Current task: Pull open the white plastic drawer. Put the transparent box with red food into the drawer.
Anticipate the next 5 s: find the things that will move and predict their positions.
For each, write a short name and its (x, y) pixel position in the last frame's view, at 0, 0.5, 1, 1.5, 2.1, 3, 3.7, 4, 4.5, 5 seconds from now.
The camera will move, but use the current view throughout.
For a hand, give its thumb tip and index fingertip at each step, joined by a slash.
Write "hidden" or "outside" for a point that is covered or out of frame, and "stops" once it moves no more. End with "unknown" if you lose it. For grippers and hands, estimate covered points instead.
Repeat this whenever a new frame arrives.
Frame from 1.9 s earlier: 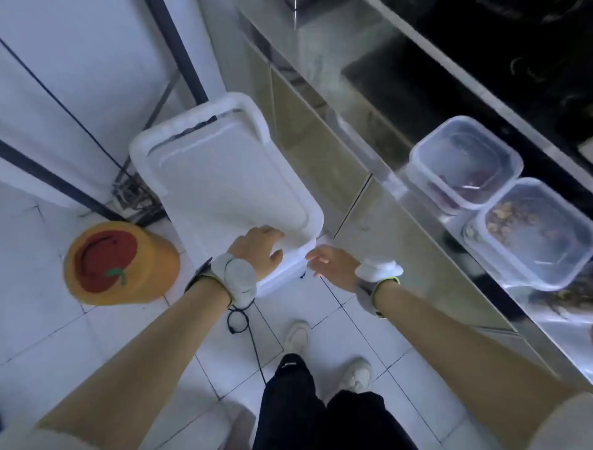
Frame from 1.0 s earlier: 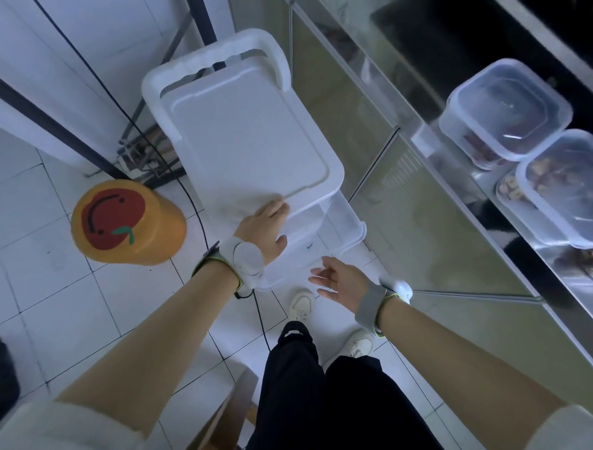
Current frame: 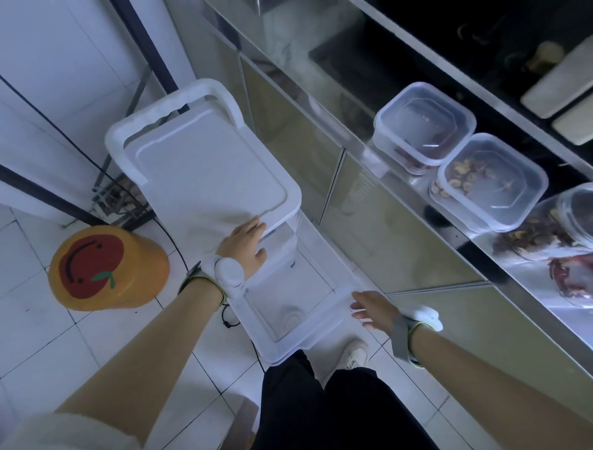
transparent box with red food: (423, 128) (423, 128) (420, 128) (408, 132) (355, 176) (300, 269) (286, 256) (279, 253) (270, 241) (272, 240)
left hand: (259, 246)/(263, 223) (323, 185)/(321, 170) (377, 115)/(368, 127) (364, 134)/(365, 133) (313, 200)/(313, 200) (279, 299)/(277, 302) (273, 287)/(274, 288) (267, 281)/(266, 282) (258, 263)/(257, 263) (257, 265)/(249, 263)
right hand: (351, 293)/(350, 302) (389, 205)/(384, 209) (410, 166)/(400, 170) (411, 168)/(400, 171) (377, 206)/(372, 221) (331, 279)/(328, 294) (309, 274)/(308, 279) (300, 266)/(298, 273) (291, 247)/(289, 247) (293, 247)/(293, 245)

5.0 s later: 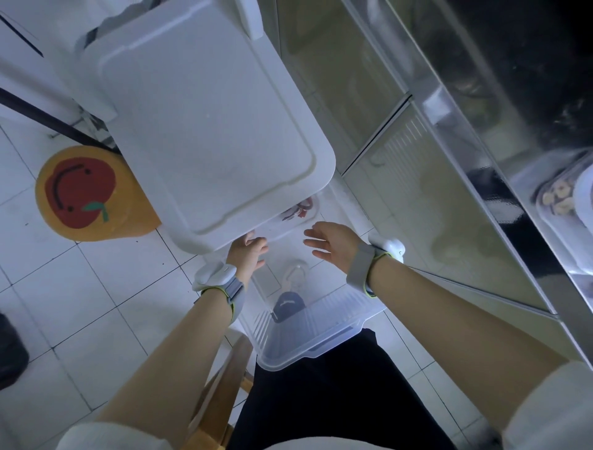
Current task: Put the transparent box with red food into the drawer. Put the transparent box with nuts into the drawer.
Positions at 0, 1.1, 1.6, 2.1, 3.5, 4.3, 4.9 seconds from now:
transparent box with nuts: (567, 199) (567, 199) (567, 199) (575, 183) (325, 243) (304, 272) (309, 264)
left hand: (263, 240)/(255, 232) (358, 237)/(357, 227) (573, 181)/(556, 190) (573, 194)/(569, 189) (299, 308)/(299, 325) (284, 314)/(282, 319) (294, 301)/(297, 306)
right hand: (312, 227)/(312, 228) (431, 254)/(414, 245) (590, 265)/(543, 251) outside (368, 293)/(365, 319) (353, 303)/(348, 304) (352, 298)/(347, 299)

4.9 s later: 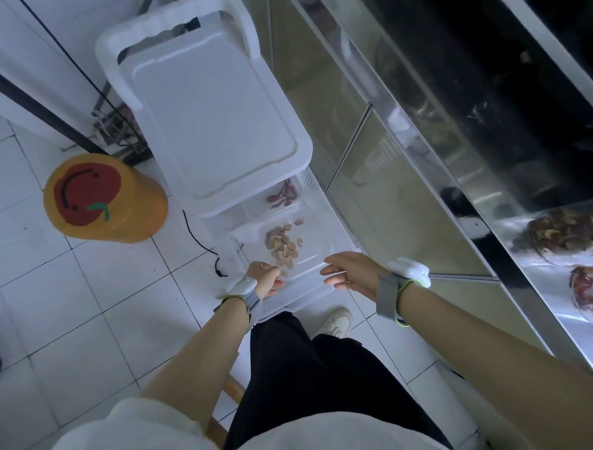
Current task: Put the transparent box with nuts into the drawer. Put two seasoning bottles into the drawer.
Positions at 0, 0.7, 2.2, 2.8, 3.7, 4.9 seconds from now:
square bottle of white seasoning: outside outside outside outside (553, 66) (248, 232)
square bottle of cream seasoning: outside outside outside outside outside (300, 228)
left hand: (277, 272)/(280, 274) (278, 269)/(277, 270) outside outside outside/(584, 16) (251, 225)/(235, 215)
right hand: (326, 258)/(323, 262) (332, 254)/(328, 257) outside outside outside (291, 220)/(293, 200)

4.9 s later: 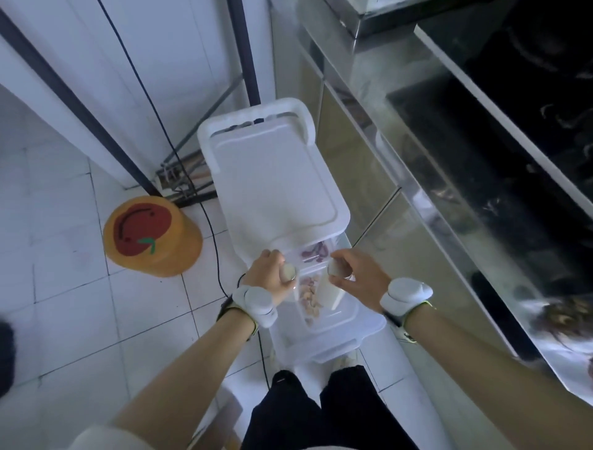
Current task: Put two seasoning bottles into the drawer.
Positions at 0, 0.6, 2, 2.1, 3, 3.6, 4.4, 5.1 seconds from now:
square bottle of white seasoning: (288, 280) (273, 277) (276, 277) (277, 278) (270, 268) hidden hidden hidden
square bottle of cream seasoning: (334, 283) (336, 281) (333, 289) (333, 290) (326, 287) (325, 283) (292, 281) (275, 282)
left hand: (294, 275)/(280, 264) (278, 277)/(264, 268) (285, 292)/(284, 287) (293, 296)/(289, 291) (301, 280)/(280, 277) (297, 260)/(271, 250) (277, 283)/(274, 270) (254, 285)/(260, 272)
right hand: (330, 275)/(331, 259) (331, 275)/(329, 256) (330, 285)/(325, 267) (329, 285)/(324, 268) (323, 284)/(320, 268) (322, 282)/(319, 264) (290, 281)/(285, 260) (276, 287)/(267, 273)

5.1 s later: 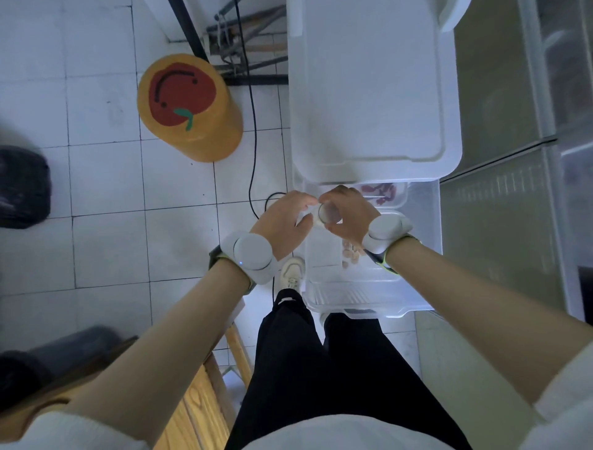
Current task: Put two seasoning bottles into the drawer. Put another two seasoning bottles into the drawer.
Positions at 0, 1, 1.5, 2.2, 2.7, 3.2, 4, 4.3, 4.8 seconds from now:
square bottle of cream seasoning: (328, 215) (327, 215) (326, 193) (328, 190) (328, 190) hidden hidden hidden hidden
left hand: (307, 212)/(317, 199) (302, 205)/(314, 197) (302, 203)/(314, 196) (306, 202)/(315, 194) (323, 208)/(331, 199) (408, 180)/(415, 175) outside outside outside
right hand: (328, 221)/(320, 200) (321, 247)/(320, 228) (318, 226)/(320, 203) (323, 226)/(326, 205) (355, 234)/(353, 214) (437, 225)/(430, 202) outside outside outside

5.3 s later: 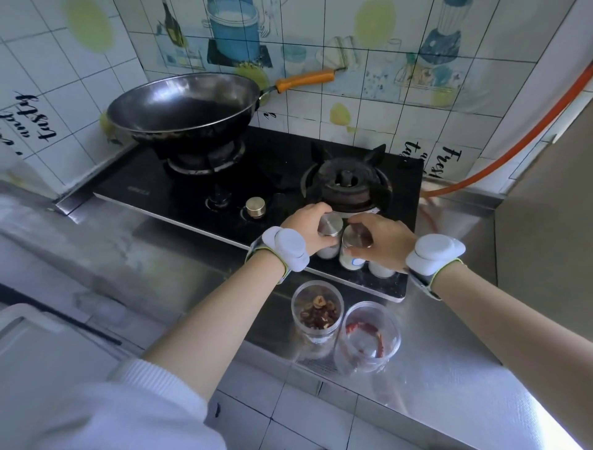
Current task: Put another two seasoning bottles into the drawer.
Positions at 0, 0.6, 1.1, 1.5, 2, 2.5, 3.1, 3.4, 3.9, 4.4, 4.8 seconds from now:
round steel-capped shaker with grey seasoning: (329, 235) (250, 262) (149, 331) (83, 424) outside outside outside outside outside outside outside
round steel-capped shaker with blue label: (355, 247) (285, 264) (183, 324) (130, 397) outside outside outside outside stops
left hand: (337, 238)/(330, 211) (259, 262)/(249, 235) (158, 332)/(144, 300) (90, 424)/(78, 392) outside outside outside outside outside outside outside
right hand: (343, 248)/(346, 216) (275, 270)/(273, 234) (174, 333)/(170, 295) (118, 410)/(120, 375) outside/(108, 442) outside/(117, 447) outside outside outside outside outside

